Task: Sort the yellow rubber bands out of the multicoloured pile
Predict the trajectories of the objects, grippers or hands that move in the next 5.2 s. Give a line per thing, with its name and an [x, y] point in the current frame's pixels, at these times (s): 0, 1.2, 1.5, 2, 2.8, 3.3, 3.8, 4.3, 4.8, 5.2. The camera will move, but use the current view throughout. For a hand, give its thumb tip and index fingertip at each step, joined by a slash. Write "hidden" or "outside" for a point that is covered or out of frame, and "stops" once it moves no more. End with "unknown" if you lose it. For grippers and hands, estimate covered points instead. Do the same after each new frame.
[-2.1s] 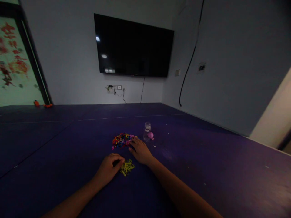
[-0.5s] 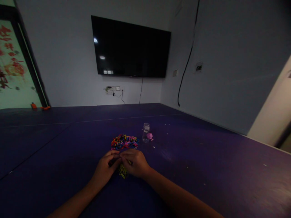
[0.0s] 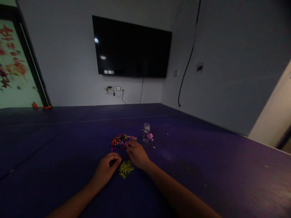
left hand: [120, 159]/[122, 162] [121, 159]/[122, 163] [121, 159]/[122, 162] [120, 157]/[121, 161] [123, 163]/[124, 166] [121, 160]/[124, 160] [112, 145]/[115, 142] [112, 146]/[114, 143] [110, 147]/[112, 144] [111, 147]/[112, 146]
right hand: [128, 151]/[124, 148] [129, 147]/[126, 146] [129, 147]/[125, 145] [121, 166]/[119, 166] [123, 162]/[125, 166] [126, 152]/[128, 159] [125, 150]/[127, 156] stops

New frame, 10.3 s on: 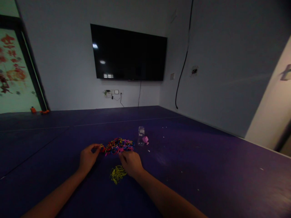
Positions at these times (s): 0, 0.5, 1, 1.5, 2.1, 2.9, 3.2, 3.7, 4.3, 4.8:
yellow rubber band: [102, 146] [103, 146] [105, 146] [112, 156] hidden hidden hidden hidden hidden hidden
left hand: [101, 146]/[102, 147] [101, 146]/[101, 146] [103, 148]/[105, 148] [110, 157]/[112, 159] [115, 157]/[116, 169] [103, 152]/[105, 152] [102, 151]/[105, 150] [104, 152]/[108, 151] [101, 151]/[105, 151] [102, 151]/[105, 151]

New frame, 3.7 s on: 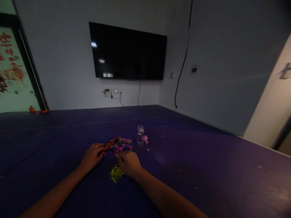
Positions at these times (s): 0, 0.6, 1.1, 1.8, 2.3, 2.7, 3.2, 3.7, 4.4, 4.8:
left hand: [103, 152]/[107, 150] [101, 151]/[104, 151] [101, 151]/[104, 150] [102, 150]/[103, 152] [100, 149]/[101, 151] [101, 147]/[101, 149] [101, 148]/[103, 147] [106, 149]/[107, 151] [104, 148]/[105, 151] [102, 147]/[103, 147]

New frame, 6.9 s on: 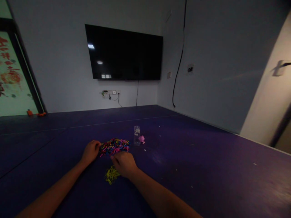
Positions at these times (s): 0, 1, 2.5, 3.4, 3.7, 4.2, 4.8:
left hand: [100, 144]/[102, 147] [103, 147]/[104, 150] [102, 147]/[105, 145] [101, 146]/[105, 140] [103, 146]/[105, 142] [104, 145]/[103, 149] [104, 148]/[103, 150]

